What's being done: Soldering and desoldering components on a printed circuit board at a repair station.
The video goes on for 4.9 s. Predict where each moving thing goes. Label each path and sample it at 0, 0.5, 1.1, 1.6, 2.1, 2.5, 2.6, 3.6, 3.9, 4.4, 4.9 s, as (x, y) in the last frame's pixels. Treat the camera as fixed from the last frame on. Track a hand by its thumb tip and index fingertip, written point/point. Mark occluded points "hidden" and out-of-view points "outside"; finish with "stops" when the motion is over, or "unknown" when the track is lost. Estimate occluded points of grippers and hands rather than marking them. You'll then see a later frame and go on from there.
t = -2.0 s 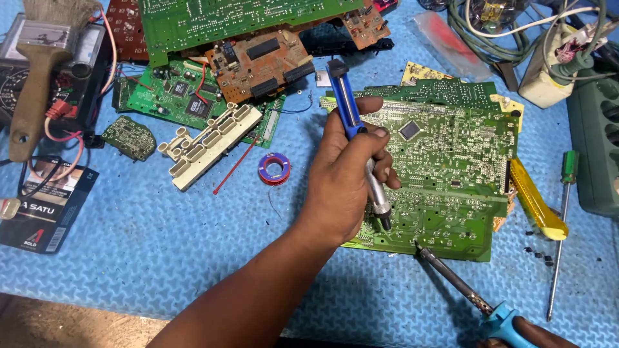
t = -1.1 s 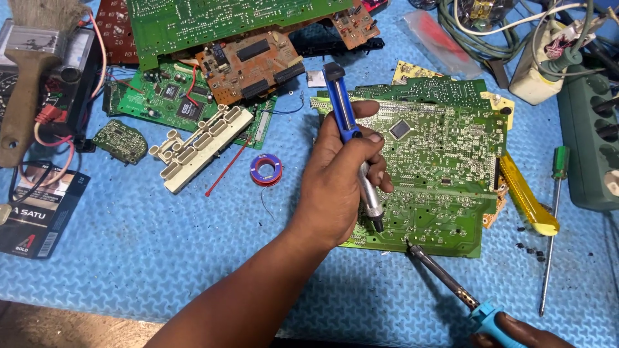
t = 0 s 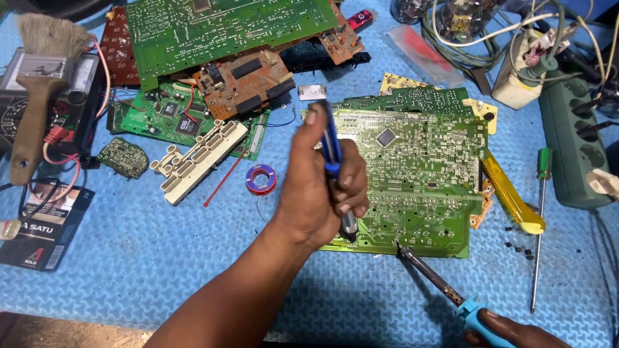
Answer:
blue and silver desoldering pump: (336, 176) (347, 159) (380, 180) (419, 209) (339, 137) (324, 211) (319, 217) (338, 182) (334, 180) (327, 194) (318, 207)
soldering iron with light blue handle: (466, 308) (456, 307) (454, 309) (456, 316) (519, 307) (540, 267) (507, 237) outside outside outside outside
large circuit board, green on one side and orange with a display on the other: (395, 182) (395, 182) (395, 182) (395, 182) (395, 182) (395, 182) (395, 182) (458, 149) (454, 149) (447, 158) (438, 165)
left hand: (312, 114)/(342, 182) (364, 146)/(365, 129) (403, 180)/(404, 162) (444, 225)/(442, 214) (375, 136)/(369, 110) (356, 259)/(336, 191) (345, 270)/(331, 195) (392, 182)/(385, 147) (383, 178)/(376, 149) (373, 197)/(367, 166) (364, 210)/(362, 179)
right hand: (481, 305)/(464, 320) outside/(468, 307) outside/(465, 309) outside/(467, 317) (501, 315)/(486, 303) (479, 310)/(521, 277) (460, 291)/(493, 254) (590, 208)/outside (595, 201)/outside (579, 211)/outside (566, 228)/outside

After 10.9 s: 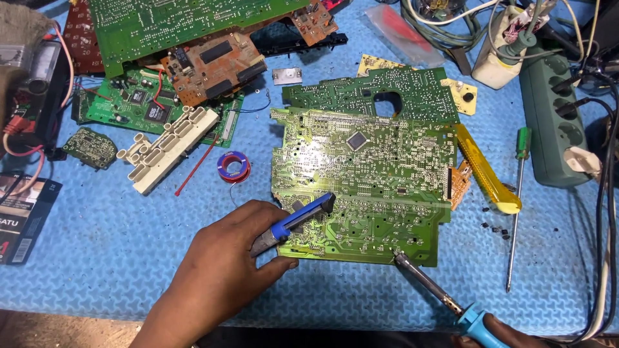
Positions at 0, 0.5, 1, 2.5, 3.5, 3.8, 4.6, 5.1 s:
soldering iron with light blue handle: hidden hidden (470, 314) (480, 290) (477, 290) (475, 291) (473, 289) (471, 285)

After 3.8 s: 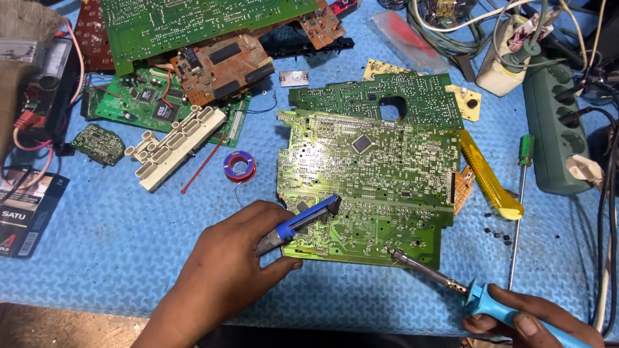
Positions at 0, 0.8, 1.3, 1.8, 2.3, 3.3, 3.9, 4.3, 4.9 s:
soldering iron with light blue handle: (477, 297) (475, 294) (473, 290) (475, 299) (474, 297) (465, 294) (468, 291) (466, 290) (451, 307)
right hand: (507, 320)/(492, 294) (505, 316)/(492, 291) (507, 306)/(493, 279) (508, 300)/(484, 285) (508, 311)/(488, 292) (496, 316)/(483, 286) (502, 304)/(487, 281) (499, 303)/(483, 281) (485, 326)/(468, 298)

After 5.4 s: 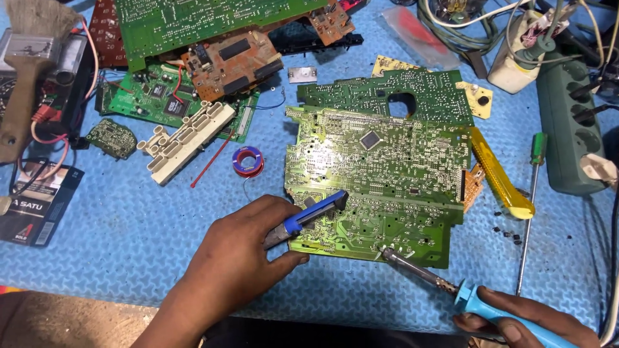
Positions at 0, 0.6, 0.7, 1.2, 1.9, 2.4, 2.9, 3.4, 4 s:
soldering iron with light blue handle: (465, 296) (463, 300) (465, 299) (462, 293) (462, 286) (461, 283) (464, 297) (460, 289) (597, 262)
right hand: (495, 327)/(481, 294) (480, 293)/(456, 317) (479, 291)/(454, 318) (495, 327)/(478, 291) (495, 311)/(479, 279) (496, 312)/(477, 276) (501, 338)/(476, 291) (490, 321)/(474, 286) (612, 316)/outside

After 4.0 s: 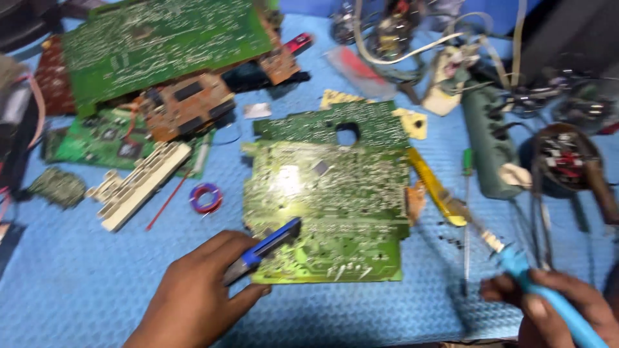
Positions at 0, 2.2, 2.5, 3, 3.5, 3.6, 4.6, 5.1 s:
blue and silver desoldering pump: (253, 256) (222, 211) (226, 159) (206, 140) (244, 108) (266, 121) (264, 143) (235, 149)
soldering iron with light blue handle: (513, 261) (568, 177) stops
large circuit board, green on one side and orange with a display on the other: (326, 211) (345, 184) (354, 157) (336, 193) (322, 217) (317, 223) (323, 231) (331, 237)
left hand: (266, 292)/(261, 247) (257, 216)/(242, 202) (270, 157)/(257, 144) (242, 134)/(209, 165) (266, 121)/(238, 151) (286, 133)/(260, 145) (270, 155)/(252, 152) (354, 178)/(357, 167)
right hand: (532, 307)/(538, 276) (536, 243)/(580, 190) (438, 156)/(456, 111) (433, 170)/(435, 173) (408, 189)/(406, 163) (398, 203)/(397, 173) (467, 244)/(466, 235) (473, 261)/(441, 239)

